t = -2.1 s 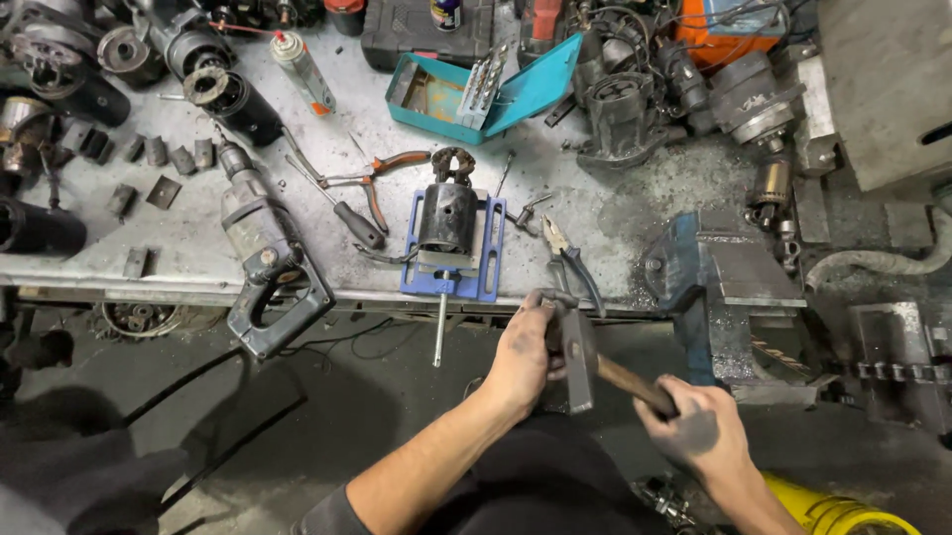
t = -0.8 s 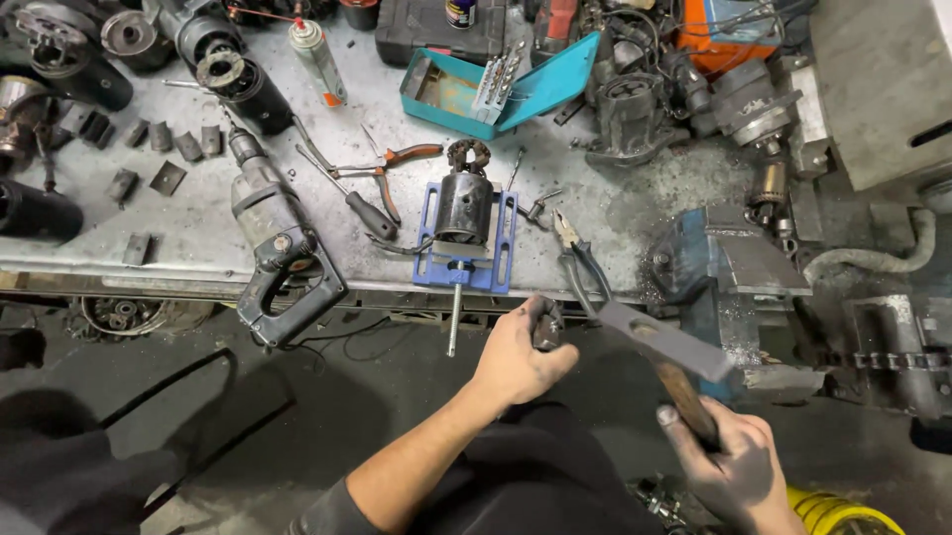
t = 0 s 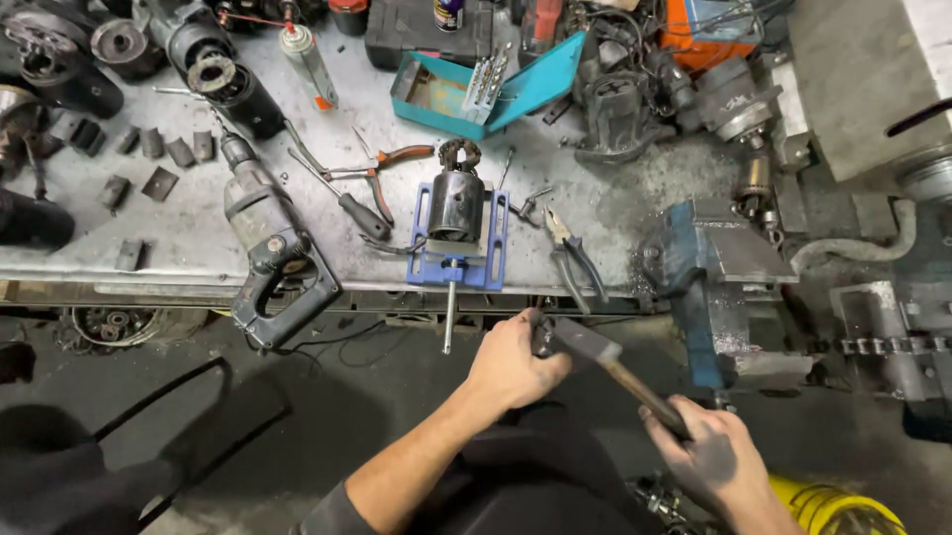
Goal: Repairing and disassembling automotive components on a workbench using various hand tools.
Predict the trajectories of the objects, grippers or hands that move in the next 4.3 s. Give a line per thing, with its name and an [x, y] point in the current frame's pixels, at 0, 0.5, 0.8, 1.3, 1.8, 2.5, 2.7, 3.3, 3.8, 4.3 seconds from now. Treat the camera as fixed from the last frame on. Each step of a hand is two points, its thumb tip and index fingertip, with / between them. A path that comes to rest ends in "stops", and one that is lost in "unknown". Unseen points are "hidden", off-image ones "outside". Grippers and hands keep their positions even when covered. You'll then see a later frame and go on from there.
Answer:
wooden-handled hammer: [625, 379] [623, 391] [666, 411] [641, 387] [660, 382] [694, 390] [721, 395] [661, 251] [628, 236] [628, 236]
dark-handled combination pliers: [568, 248] [568, 248] [568, 248] [568, 248] [568, 248] [568, 248] [568, 248] [568, 248] [558, 242] [590, 312]
small curved metal block with a hole: [543, 336] [551, 352] [545, 346] [547, 335] hidden hidden hidden [537, 337] [502, 354] [507, 342]
left hand: [571, 358]/[547, 339] [568, 372]/[545, 347] [558, 368]/[548, 332] [544, 322]/[548, 316] [545, 302]/[555, 291] [553, 318]/[556, 290] [547, 313]/[563, 300] [534, 297]/[582, 317] [491, 316]/[539, 330] [489, 309]/[517, 296]
right hand: [646, 425]/[662, 406] [662, 421]/[667, 407] [666, 430]/[676, 411] [643, 423]/[667, 401] [657, 438]/[649, 413] [664, 407]/[676, 402] [665, 430]/[672, 424] [637, 297]/[654, 292] [549, 270]/[580, 245] [585, 327]/[592, 296]

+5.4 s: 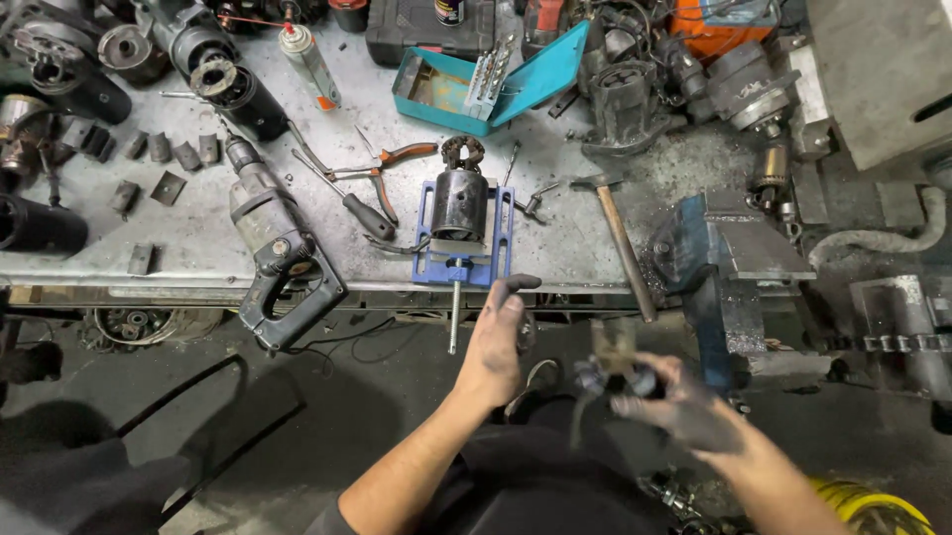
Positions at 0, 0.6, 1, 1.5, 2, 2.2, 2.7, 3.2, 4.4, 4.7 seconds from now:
dark-handled combination pliers: [616, 372] [647, 465] [608, 330] [611, 344] [620, 351] [617, 350] [616, 358] [610, 377] [622, 375] [613, 390]
small curved metal block with a hole: [525, 331] [496, 323] [516, 328] [529, 339] [543, 349] [541, 346] [545, 345] [544, 363] [560, 361] [527, 351]
left hand: [520, 300]/[528, 276] [486, 282]/[518, 293] [501, 296]/[526, 288] [540, 328]/[531, 288] [556, 373]/[549, 298] [558, 368]/[554, 328] [548, 363]/[546, 335] [548, 385]/[549, 369] [549, 377]/[552, 353] [551, 372]/[541, 359]
right hand: [618, 399]/[622, 354] [661, 375]/[630, 361] [624, 371]/[608, 289] [634, 375]/[626, 284] [638, 386]/[639, 319] [655, 349]/[655, 318] [646, 368]/[643, 331] [649, 380]/[642, 355] [648, 389]/[644, 352] [654, 428]/[635, 375]

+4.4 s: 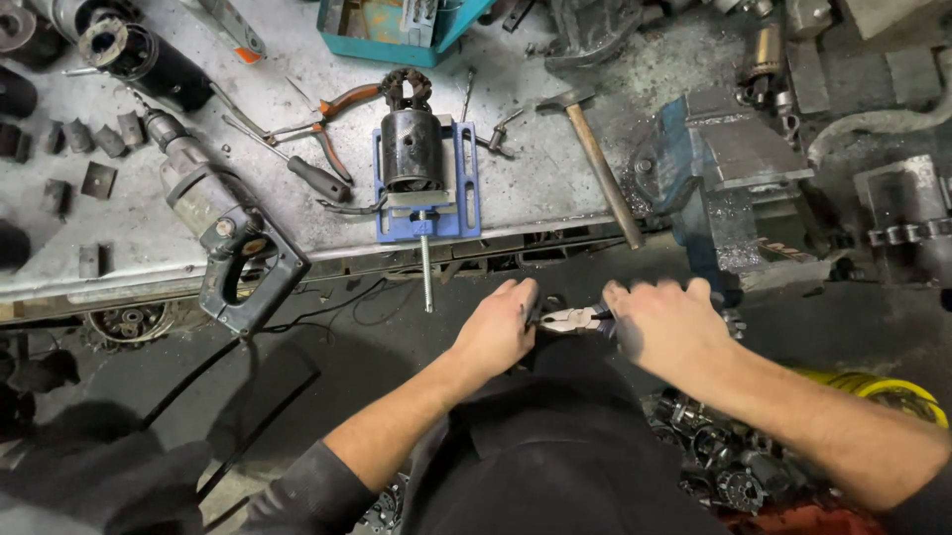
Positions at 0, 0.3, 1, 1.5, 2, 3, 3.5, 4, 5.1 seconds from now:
dark-handled combination pliers: [595, 318] [590, 333] [556, 200] [539, 173] [533, 165] stops
small curved metal block with a hole: [533, 312] [497, 306] [490, 331] [464, 332] [474, 272] [389, 242] [394, 233] [435, 207] [664, 198]
bench vise handle: [732, 322] [732, 322] [732, 322] [732, 322] [732, 322] [732, 322] [732, 322] [732, 322] [648, 347]
left hand: [524, 329]/[523, 305] [524, 324]/[513, 312] [477, 293]/[495, 306] [450, 306]/[469, 312] [453, 244]/[483, 265] [375, 225]/[416, 226] [379, 209]/[424, 216] [433, 243]/[447, 210] [656, 194]/[653, 212]
right hand: [621, 330]/[615, 292] [631, 368]/[610, 316] [554, 239]/[584, 198] [538, 211]/[560, 168] [528, 265]/[540, 219] [389, 256]/[395, 234] [396, 249]/[397, 233] [450, 215]/[456, 207] [626, 336]/[653, 320]

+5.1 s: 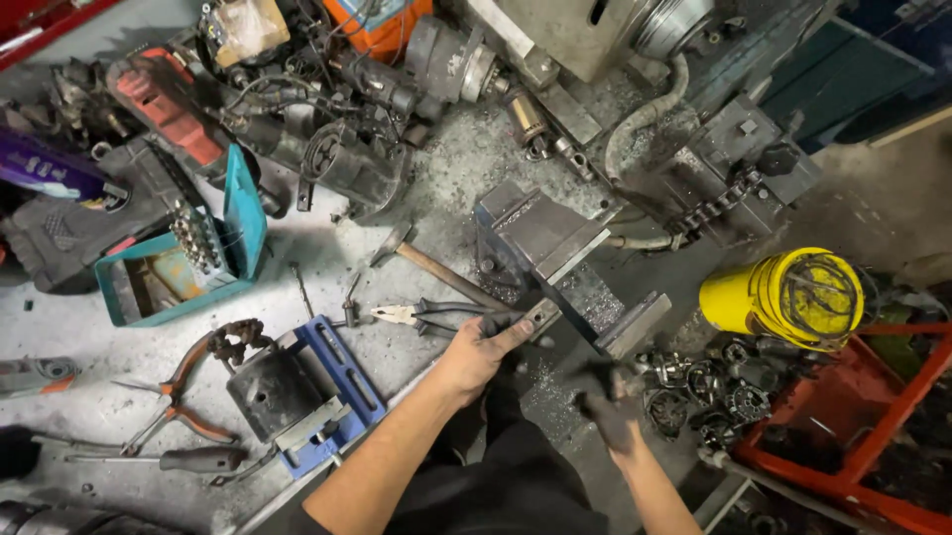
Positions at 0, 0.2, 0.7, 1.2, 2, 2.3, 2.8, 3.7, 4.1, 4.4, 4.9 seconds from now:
bench vise handle: [613, 380] [626, 371] [664, 343] [689, 337] [619, 360] [638, 382] [668, 326] [625, 394] [568, 385] [668, 326] [605, 389]
left hand: [530, 322]/[538, 330] [534, 311]/[543, 325] [535, 316]/[543, 327] [535, 313]/[548, 312] [537, 308]/[542, 317] [543, 314]/[546, 326] [538, 312]/[545, 317] [532, 313]/[540, 317] [533, 316]/[541, 315] [536, 315]/[541, 321] [534, 320]/[541, 327]
right hand: [590, 397]/[601, 363] [641, 405]/[622, 390] [722, 365]/[657, 344] [738, 375]/[659, 345] [657, 350]/[625, 338] [709, 359]/[627, 346] [725, 374]/[669, 347] [636, 412]/[608, 382] [597, 404]/[606, 367] [691, 364]/[663, 330] [620, 418]/[595, 380]

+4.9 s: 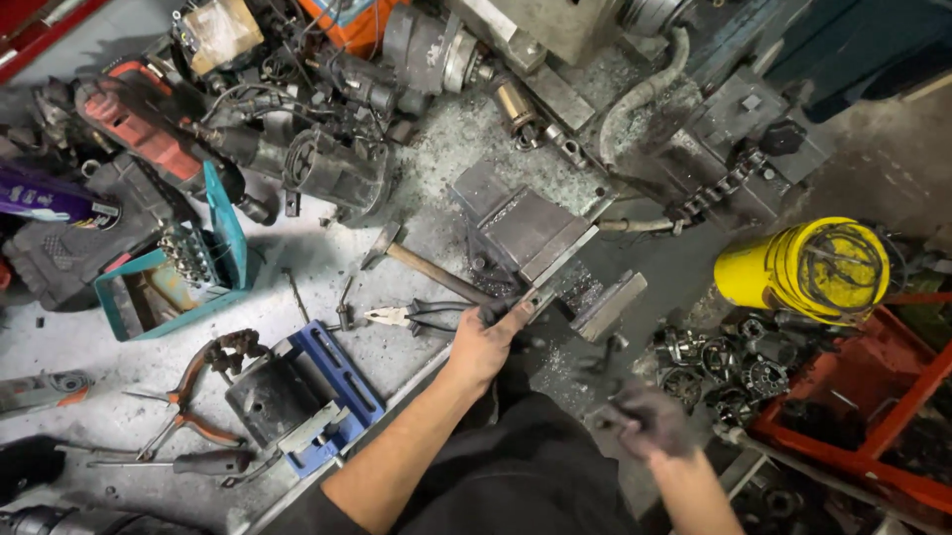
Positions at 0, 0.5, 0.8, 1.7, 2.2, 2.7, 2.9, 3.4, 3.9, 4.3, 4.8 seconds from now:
bench vise handle: [610, 372] [617, 352] [646, 330] [617, 346] [567, 353] [601, 354] [620, 326] [619, 318] [636, 291] [638, 298] [579, 345]
left hand: [525, 309]/[534, 316] [524, 304]/[532, 306] [519, 308]/[530, 306] [526, 308]/[536, 310] [525, 300]/[533, 310] [519, 305]/[523, 320] [526, 306]/[529, 320] [530, 299]/[536, 312] [529, 296]/[534, 315] stops
right hand: [623, 401]/[597, 363] [616, 380]/[627, 336] [668, 362]/[643, 340] [611, 350]/[613, 314] [594, 434]/[590, 409] [637, 383]/[615, 363] [618, 346]/[618, 314] [638, 329]/[637, 289] [635, 318]/[631, 281] [656, 343]/[646, 306] [589, 392]/[573, 357]

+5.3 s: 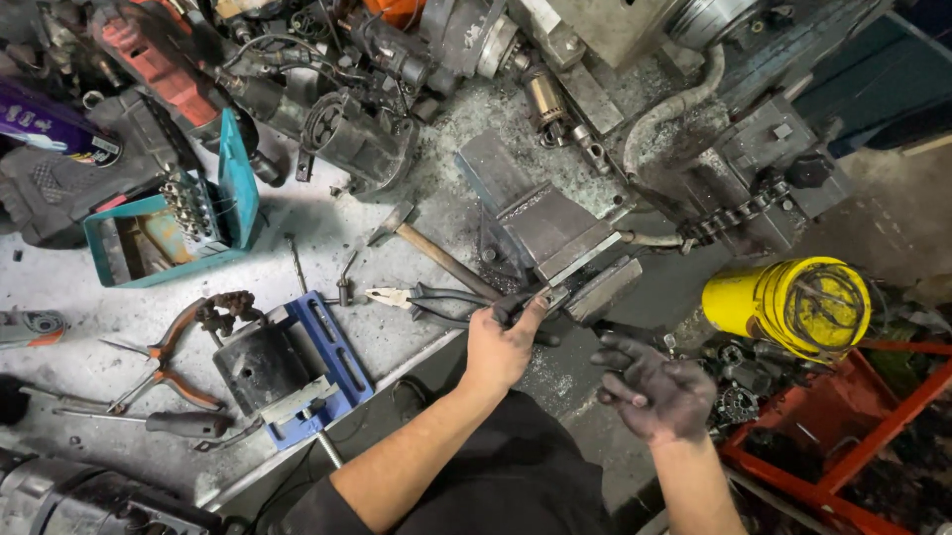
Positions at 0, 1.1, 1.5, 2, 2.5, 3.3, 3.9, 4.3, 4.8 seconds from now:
dark-handled combination pliers: [416, 300] [416, 300] [416, 300] [416, 300] [416, 300] [393, 319] [420, 319] [510, 440] [450, 328]
black-handled screwdriver: [149, 421] [149, 421] [149, 421] [149, 421] [149, 421] [149, 421] [205, 431] [172, 402] [444, 523]
bench vise handle: [622, 336] [578, 363] [659, 291] [649, 280] [640, 295] [616, 296] stops
left hand: [539, 301]/[543, 310] [541, 303]/[543, 311] [546, 300]/[545, 320] [536, 304]/[535, 313] [457, 361]/[466, 367] [272, 512]/[264, 497] [196, 425]/[198, 410] [193, 442]/[161, 392] outside/[433, 491]
right hand: [670, 365]/[606, 338] [569, 392]/[563, 375] [649, 308]/[656, 286] [628, 314]/[650, 262] [628, 305]/[637, 280] [414, 336]/[417, 303] [440, 343]/[460, 301] [496, 451]/[500, 431] [441, 361]/[450, 315]

